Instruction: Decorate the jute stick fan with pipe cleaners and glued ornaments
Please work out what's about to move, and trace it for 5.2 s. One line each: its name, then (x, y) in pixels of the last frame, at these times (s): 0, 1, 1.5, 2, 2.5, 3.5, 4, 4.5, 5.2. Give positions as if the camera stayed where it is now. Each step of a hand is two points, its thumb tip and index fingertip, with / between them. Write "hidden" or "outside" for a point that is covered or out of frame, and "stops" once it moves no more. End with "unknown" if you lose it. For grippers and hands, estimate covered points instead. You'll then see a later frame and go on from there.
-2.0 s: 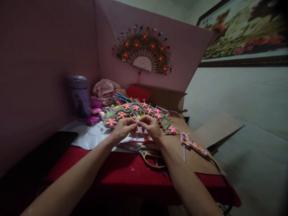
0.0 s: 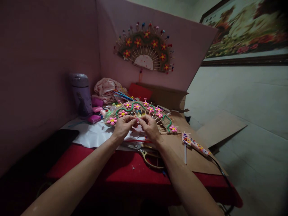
left hand: (139, 119)/(138, 120) (137, 122)/(138, 124) (135, 124)/(136, 126) (137, 118)/(137, 121) (138, 118)/(137, 120) (139, 121)/(135, 124) (138, 122)/(134, 124) (139, 121)/(136, 123) (138, 119)/(137, 118)

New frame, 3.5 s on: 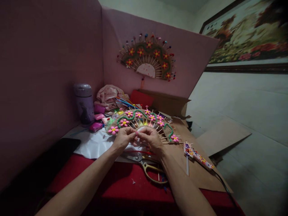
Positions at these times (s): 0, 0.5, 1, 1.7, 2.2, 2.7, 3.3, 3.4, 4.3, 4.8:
floral patterned glue gun: (197, 156) (197, 156) (197, 156) (197, 156) (197, 156) (197, 156) (197, 156) (197, 156) (194, 153) (210, 150)
small magenta pipe cleaner coil: (137, 133) (136, 133) (138, 133) (139, 130) (137, 129) (139, 131) (138, 131) (138, 131) (138, 127) (139, 131)
left hand: (140, 133)/(137, 135) (139, 133)/(136, 135) (140, 133)/(138, 134) (140, 131)/(139, 129) (137, 128)/(137, 128) (139, 133)/(140, 132) (138, 131)/(139, 134) (138, 131)/(138, 133) (137, 127)/(137, 128) (139, 130)/(139, 131)
right hand: (138, 133)/(139, 135) (137, 133)/(138, 135) (138, 133)/(139, 134) (139, 130)/(139, 132) (140, 130)/(139, 131) (139, 133)/(137, 132) (139, 132)/(137, 132) (138, 132)/(137, 131) (196, 157)/(191, 147) (201, 152)/(200, 159)

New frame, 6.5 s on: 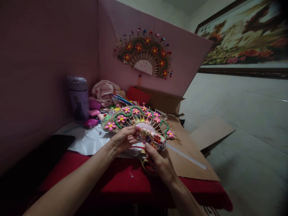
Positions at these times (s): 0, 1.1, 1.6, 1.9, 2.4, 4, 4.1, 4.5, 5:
floral patterned glue gun: (153, 139) (153, 138) (155, 139) (154, 140) (153, 140) (155, 139) (155, 139) (157, 139) (190, 138)
right hand: (148, 144)/(147, 153) (147, 143)/(144, 150) (148, 144)/(145, 151) (148, 145)/(143, 149) (147, 145)/(144, 152) (148, 142)/(147, 154) (148, 142)/(147, 153) (150, 142)/(148, 152) (185, 142)/(184, 141)

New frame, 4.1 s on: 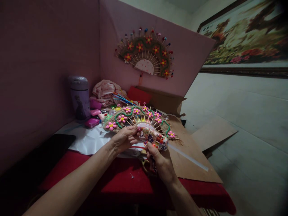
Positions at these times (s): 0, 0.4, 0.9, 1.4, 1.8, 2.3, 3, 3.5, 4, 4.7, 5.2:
floral patterned glue gun: (156, 139) (158, 139) (192, 139) (191, 148) (193, 150) stops
small magenta pipe cleaner coil: (139, 129) (140, 129) (140, 128) (138, 127) (117, 110) (96, 118) (99, 120) stops
left hand: (140, 129)/(140, 130) (140, 129)/(140, 131) (140, 129)/(140, 129) (139, 127)/(139, 127) (118, 110)/(117, 110) (97, 116)/(94, 118) (100, 121)/(99, 121) (102, 121)/(100, 121) (103, 122)/(100, 120) stops
right hand: (149, 142)/(147, 153) (151, 142)/(148, 152) (186, 142)/(186, 141) (190, 152)/(189, 142) (146, 133)/(142, 133) (125, 134)/(125, 134) (125, 130)/(124, 130) stops

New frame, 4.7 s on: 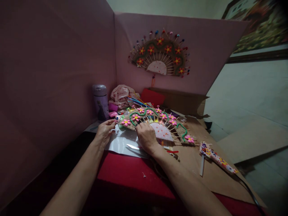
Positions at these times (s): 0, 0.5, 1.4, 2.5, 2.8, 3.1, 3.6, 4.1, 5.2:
jute stick fan with pink flowers: (156, 120) (155, 120) (155, 120) (155, 120) (154, 120) (152, 119) (149, 119) (148, 118) (150, 116)
left hand: (119, 123)/(117, 121) (119, 123)/(117, 121) (119, 123)/(117, 120) (106, 118)/(106, 118) (105, 118)/(108, 119) (123, 123)/(121, 132) (127, 126)/(128, 131) (128, 125)/(125, 133) (160, 127)/(160, 129)
right hand: (138, 130)/(138, 130) (138, 130)/(138, 130) (138, 130)/(138, 130) (138, 130)/(137, 130) (137, 129)/(136, 130) (134, 126)/(134, 126) (130, 128)/(130, 129) (152, 125)/(152, 127) (159, 127)/(161, 126)

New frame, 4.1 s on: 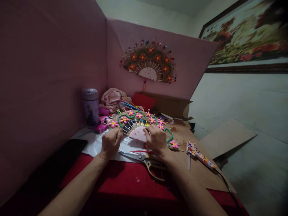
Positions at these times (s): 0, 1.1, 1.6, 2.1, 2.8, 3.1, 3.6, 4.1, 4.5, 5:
left hand: (121, 131)/(119, 139) (153, 131)/(153, 133) (148, 134)/(152, 135) (149, 134)/(152, 136) (152, 132)/(150, 134) (153, 133)/(150, 134) (154, 134)/(150, 136) (153, 133)/(149, 134) (155, 134)/(149, 136) (155, 134)/(151, 135)
right hand: (145, 129)/(145, 131) (152, 132)/(154, 130) (149, 134)/(152, 133) (149, 135)/(152, 135) (153, 131)/(152, 130) (153, 131)/(152, 131) (151, 132)/(153, 135) (153, 131)/(153, 131) (149, 133)/(152, 134) (154, 131)/(153, 132)

